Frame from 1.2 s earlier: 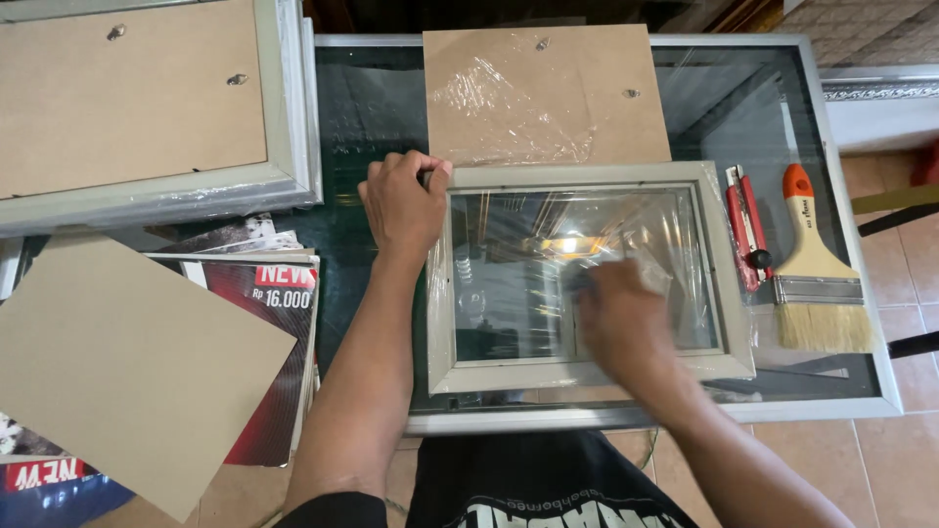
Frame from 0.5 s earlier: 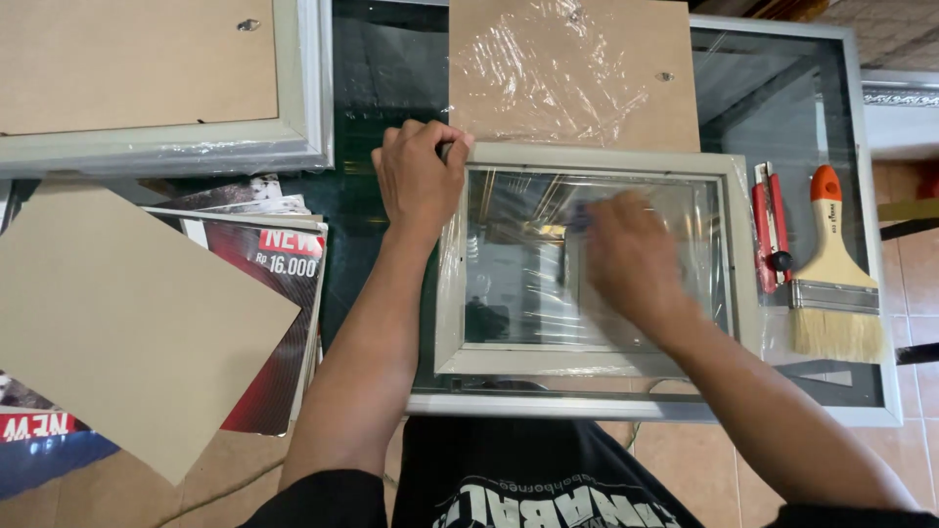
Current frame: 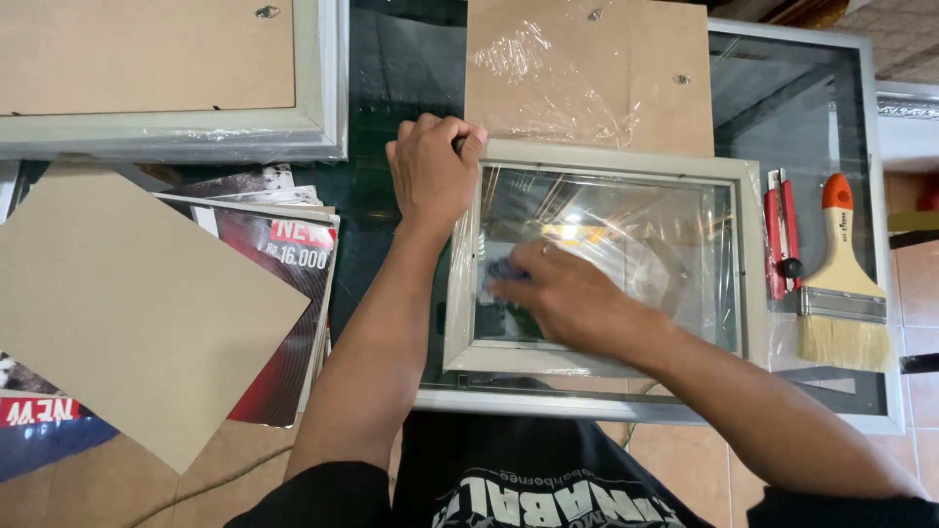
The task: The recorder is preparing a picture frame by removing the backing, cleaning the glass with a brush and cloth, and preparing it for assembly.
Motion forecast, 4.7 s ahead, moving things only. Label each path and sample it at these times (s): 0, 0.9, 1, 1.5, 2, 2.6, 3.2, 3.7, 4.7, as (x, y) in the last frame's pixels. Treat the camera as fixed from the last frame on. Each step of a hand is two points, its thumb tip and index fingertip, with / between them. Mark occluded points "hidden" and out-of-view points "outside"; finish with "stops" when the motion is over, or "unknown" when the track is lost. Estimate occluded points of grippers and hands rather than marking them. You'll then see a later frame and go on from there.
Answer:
small blue-gray cloth: (502, 274) (697, 187) (719, 186) (731, 328) (589, 288) (548, 236) (499, 210) (581, 202) (596, 184)
left hand: (482, 134)/(473, 135) (478, 134)/(470, 137) (477, 133)/(468, 137) (478, 129)/(465, 136) (478, 131)/(465, 133) (480, 132)/(467, 134) (479, 132)/(467, 135) (478, 132)/(467, 135) (579, 203)/(579, 190)
right hand: (523, 301)/(495, 290) (704, 205)/(699, 195) (727, 189)/(728, 193) (742, 349)/(715, 329) (595, 306)/(576, 290) (549, 253)/(551, 249) (509, 230)/(502, 214) (593, 203)/(595, 203) (604, 194)/(607, 165)

